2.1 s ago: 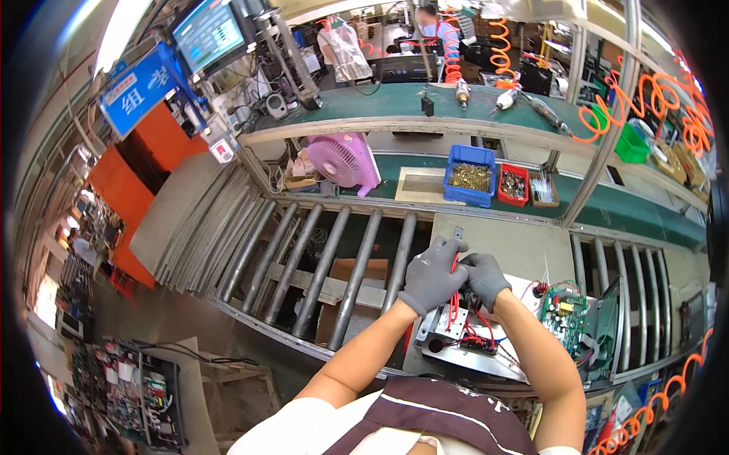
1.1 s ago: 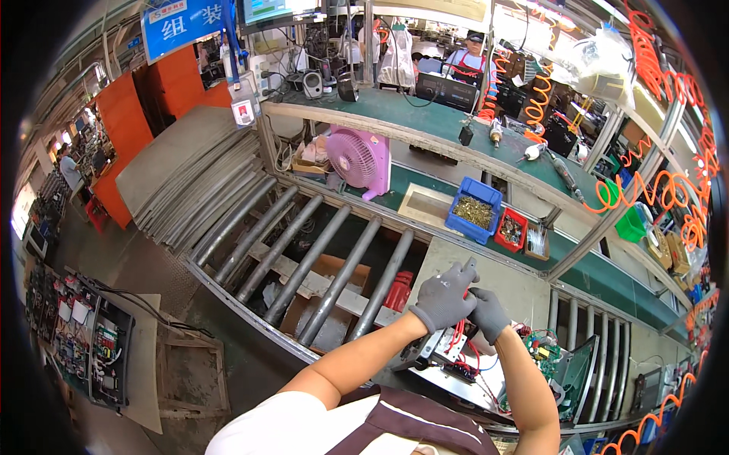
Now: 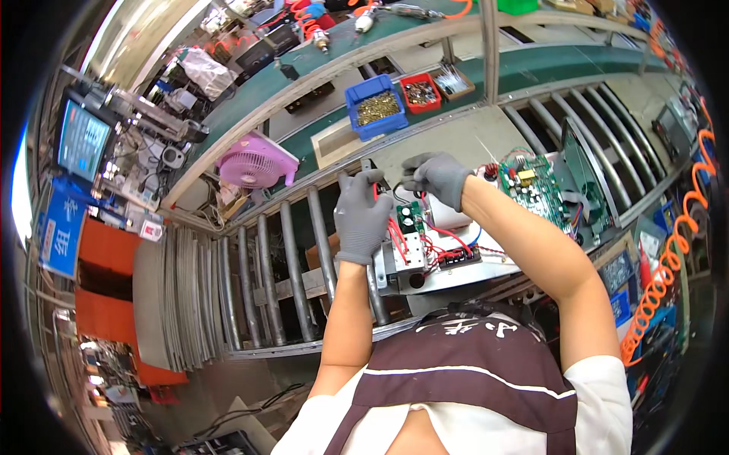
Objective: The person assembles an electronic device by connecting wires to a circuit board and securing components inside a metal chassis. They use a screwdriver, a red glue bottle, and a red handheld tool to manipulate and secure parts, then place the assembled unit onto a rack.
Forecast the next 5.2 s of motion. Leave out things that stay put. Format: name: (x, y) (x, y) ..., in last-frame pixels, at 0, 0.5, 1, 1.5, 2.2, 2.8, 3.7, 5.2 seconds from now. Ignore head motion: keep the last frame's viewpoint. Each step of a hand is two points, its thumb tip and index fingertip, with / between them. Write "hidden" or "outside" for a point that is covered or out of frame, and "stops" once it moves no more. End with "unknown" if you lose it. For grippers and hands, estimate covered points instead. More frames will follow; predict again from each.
left hand: (383, 194)/(378, 176) (369, 216)/(350, 187) (375, 267)/(336, 240) (379, 257)/(341, 245) (341, 263)/(315, 263) (374, 270)/(352, 250) (393, 272)/(370, 253) (391, 275)/(372, 258)
right hand: (411, 171)/(404, 164) (391, 207)/(393, 202) (399, 187)/(398, 183) (620, 235)/(628, 226) (597, 317)/(603, 317) (612, 314)/(615, 307) (406, 208)/(401, 200) (399, 206)/(405, 204)

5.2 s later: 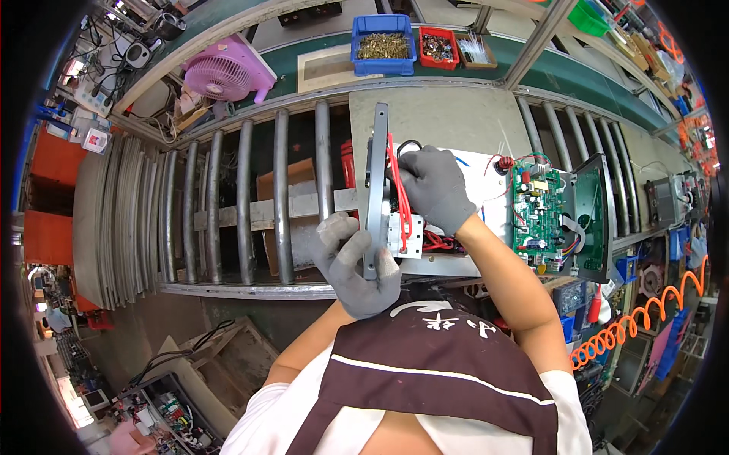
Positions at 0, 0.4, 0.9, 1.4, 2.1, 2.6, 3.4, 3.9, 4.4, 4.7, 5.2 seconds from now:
metal chassis with circuit boards: (484, 213) (484, 213) (485, 192) (490, 204) (485, 214) (481, 219) stops
gray pneumatic screwdriver: outside outside outside (512, 16) (472, 150) (468, 152) (468, 164) (477, 164) (474, 177) (470, 177) (576, 74)
left hand: (375, 254)/(364, 235) (383, 247)/(344, 210) (415, 210)/(406, 149) (403, 211)/(371, 147) (386, 166)/(362, 149) (386, 171)/(359, 136) (398, 242)/(343, 187) (397, 238)/(336, 186) (399, 236)/(348, 179) (389, 235)/(341, 181) (412, 193)/(390, 175)
right hand: (397, 168)/(403, 166) (419, 70)/(421, 73) outside (507, 20)/(509, 27) (491, 184)/(469, 131) (487, 183)/(466, 133) (488, 197)/(467, 148) (491, 199)/(469, 147) (486, 205)/(468, 163) (480, 203)/(461, 162) (526, 40)/(515, 20)

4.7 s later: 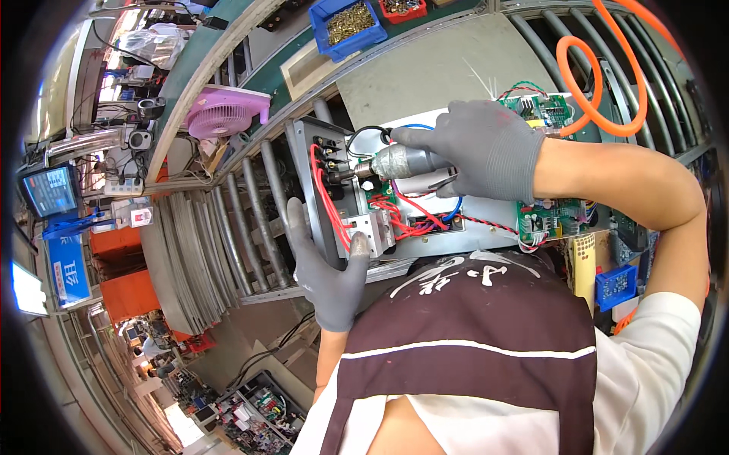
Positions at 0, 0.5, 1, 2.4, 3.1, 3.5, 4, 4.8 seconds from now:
gray pneumatic screwdriver: (410, 160) outside hidden hidden hidden hidden hidden hidden
black-handled cutting pliers: hidden hidden hidden hidden hidden (549, 81) (526, 114) (523, 117)
white cable tie tails: (487, 80) (487, 80) (487, 80) (487, 80) (487, 80) (495, 129) stops
left hand: (358, 238)/(297, 206) (359, 197)/(330, 189) (349, 171)/(342, 171) (300, 114)/(297, 127) (482, 62)/(496, 64) (480, 111)/(489, 112) (473, 111)/(477, 110) (480, 109)/(478, 113)
right hand: (452, 175)/(414, 137) outside outside (587, 330)/(602, 332) unknown

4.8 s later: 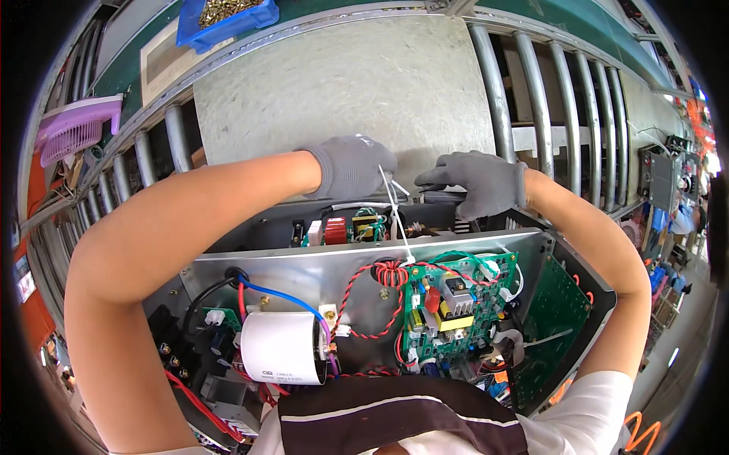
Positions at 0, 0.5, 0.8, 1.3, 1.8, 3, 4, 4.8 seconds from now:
black-handled cutting pliers: (442, 196) (481, 200) (465, 225) (500, 177) outside (436, 293) hidden hidden
white cable tie tails: (394, 205) (399, 199) (414, 201) (431, 143) hidden hidden hidden hidden
left hand: (383, 179)/(377, 176) (386, 188)/(388, 186) (429, 206)/(407, 212) (444, 142)/(424, 161) (429, 431)/(424, 396) (465, 290)/(471, 305) (466, 284)/(464, 285) (466, 285)/(464, 288)
right hand: (462, 207)/(428, 181) (520, 216)/(462, 180) (518, 242)/(450, 208) (552, 201)/(507, 151) outside/(553, 440) (425, 306)/(433, 289) (413, 259)/(433, 255) (420, 253)/(434, 252)

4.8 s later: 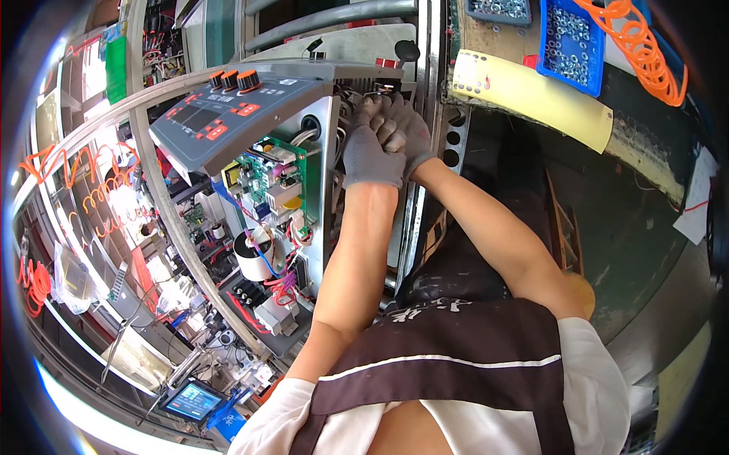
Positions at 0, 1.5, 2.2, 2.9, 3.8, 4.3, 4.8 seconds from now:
black-handled cutting pliers: hidden (474, 158) (475, 186) (352, 249) (310, 284) (224, 207) (249, 187)
white cable tie tails: hidden hidden hidden (158, 246) (191, 146) (219, 96) (219, 95)
left hand: (368, 98)/(375, 99) (381, 300)/(384, 302) (335, 316)/(339, 316) (149, 247)/(166, 244) (265, 80)/(258, 60) (235, 102)/(245, 95) (236, 109)/(249, 100)
right hand: (370, 126)/(379, 109) (465, 149)/(452, 143) (467, 186)/(452, 153) (347, 275)/(326, 208) (287, 292)/(281, 243) (198, 189)/(215, 197) (226, 166)/(224, 168)

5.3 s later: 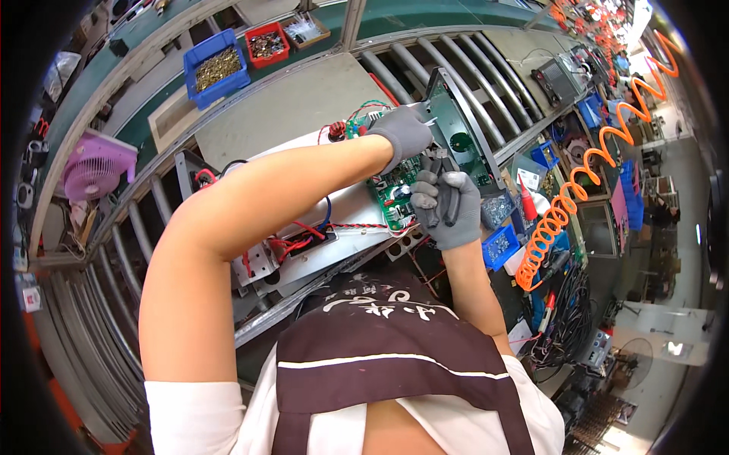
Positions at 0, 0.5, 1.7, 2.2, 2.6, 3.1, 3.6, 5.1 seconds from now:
black-handled cutting pliers: (445, 191) (434, 184) (453, 263) (473, 290) hidden hidden hidden hidden
red glue bottle: (529, 204) (529, 204) (529, 204) (529, 204) (529, 204) (529, 204) (529, 204) (256, 155)
white cable tie tails: (429, 122) (440, 120) (199, 309) hidden hidden hidden hidden hidden
left hand: (429, 140)/(420, 131) (433, 136)/(427, 129) (186, 303)/(191, 297) (186, 312)/(189, 307) (157, 302)/(162, 295) (175, 272)/(153, 263) (219, 240)/(194, 244) (205, 251)/(184, 226)
right hand: (451, 178)/(432, 158) (454, 172)/(428, 156) (461, 259)/(436, 226) (473, 302)/(478, 286) (490, 297)/(494, 289) (502, 214)/(508, 209) (523, 201)/(529, 202) (245, 150)/(264, 134)

